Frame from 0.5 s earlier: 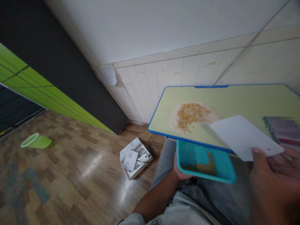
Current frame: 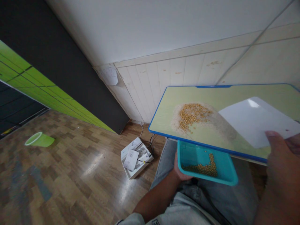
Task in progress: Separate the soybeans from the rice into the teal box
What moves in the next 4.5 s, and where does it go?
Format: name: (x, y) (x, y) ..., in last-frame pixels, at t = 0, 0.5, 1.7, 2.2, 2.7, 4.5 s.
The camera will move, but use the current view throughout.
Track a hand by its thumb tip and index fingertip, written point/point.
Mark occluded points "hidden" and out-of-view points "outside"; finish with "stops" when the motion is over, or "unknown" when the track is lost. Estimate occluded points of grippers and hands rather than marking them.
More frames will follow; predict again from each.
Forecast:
white plastic card: (250, 132) (253, 125) (232, 126) (213, 127) (211, 127) (196, 130)
teal plastic box: hidden (204, 162) hidden hidden (204, 163) (196, 162)

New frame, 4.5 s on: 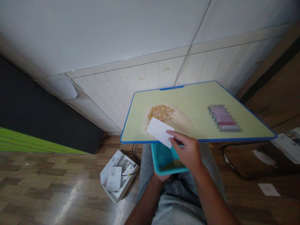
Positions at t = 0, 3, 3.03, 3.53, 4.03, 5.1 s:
white plastic card: (160, 132) (168, 125) (168, 125) (168, 126) (173, 130) (179, 130)
right hand: (170, 138)/(163, 133) (179, 126)/(174, 123) (179, 126)/(175, 124) (179, 125)/(175, 126) (186, 128)/(180, 129) (192, 128)/(188, 128)

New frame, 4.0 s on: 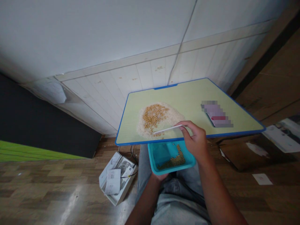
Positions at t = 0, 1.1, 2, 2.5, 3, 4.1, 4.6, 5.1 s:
white plastic card: (168, 129) (174, 128) (171, 131) (175, 131) (175, 126) (175, 125) (173, 127) (172, 129)
right hand: (180, 127)/(175, 128) (186, 126)/(182, 126) (183, 127)/(180, 128) (186, 127)/(183, 128) (185, 128)/(184, 125) (186, 127)/(184, 124) (183, 128)/(181, 125) (183, 128)/(181, 125)

